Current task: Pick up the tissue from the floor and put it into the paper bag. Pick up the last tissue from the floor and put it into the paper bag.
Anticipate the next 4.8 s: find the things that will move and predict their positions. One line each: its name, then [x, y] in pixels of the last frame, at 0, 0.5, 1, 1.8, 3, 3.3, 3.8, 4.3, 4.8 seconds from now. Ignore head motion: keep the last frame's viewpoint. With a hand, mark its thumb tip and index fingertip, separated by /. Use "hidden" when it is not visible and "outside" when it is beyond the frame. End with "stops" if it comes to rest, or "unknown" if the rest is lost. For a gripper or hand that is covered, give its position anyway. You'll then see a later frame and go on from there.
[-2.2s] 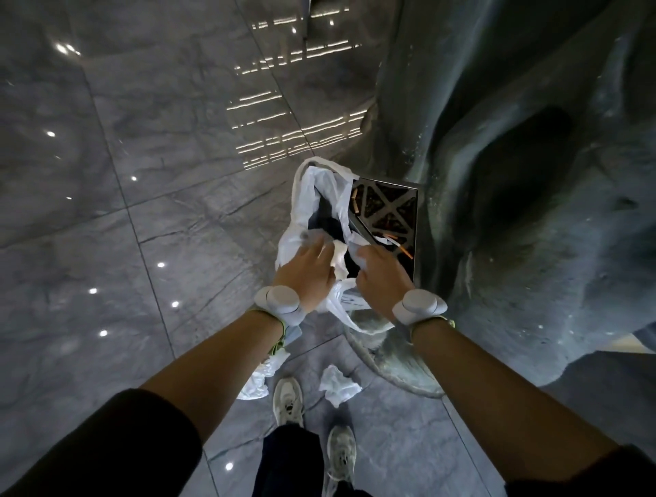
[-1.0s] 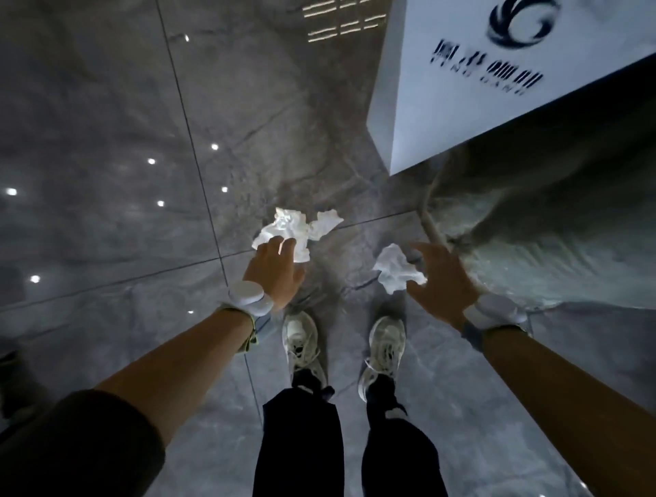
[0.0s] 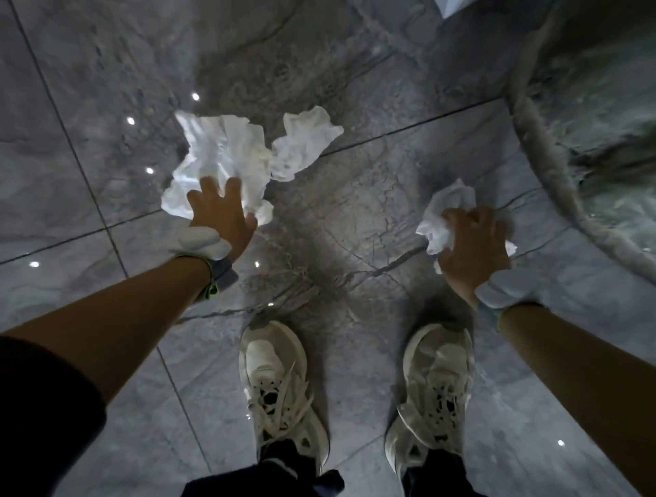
large crumpled white tissue: [219, 167] [183, 192] hidden hidden hidden hidden hidden hidden hidden
medium crumpled white tissue: [453, 219] [473, 228] hidden hidden hidden hidden hidden hidden hidden
small torn tissue scrap: [303, 141] [299, 138] [262, 51] [298, 161] stops
left hand: [249, 214]/[232, 186] [183, 235]/[174, 228] unknown
right hand: [448, 252]/[449, 213] [504, 244]/[490, 219] unknown

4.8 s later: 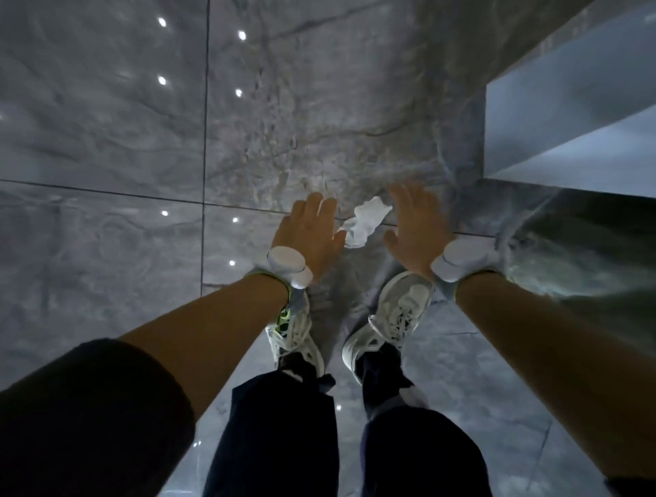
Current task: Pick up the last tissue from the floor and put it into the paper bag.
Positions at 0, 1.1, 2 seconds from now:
left hand: [342, 229]/[331, 197] [343, 207]/[346, 202] unknown
right hand: [386, 230]/[392, 186] [377, 206]/[373, 199] unknown

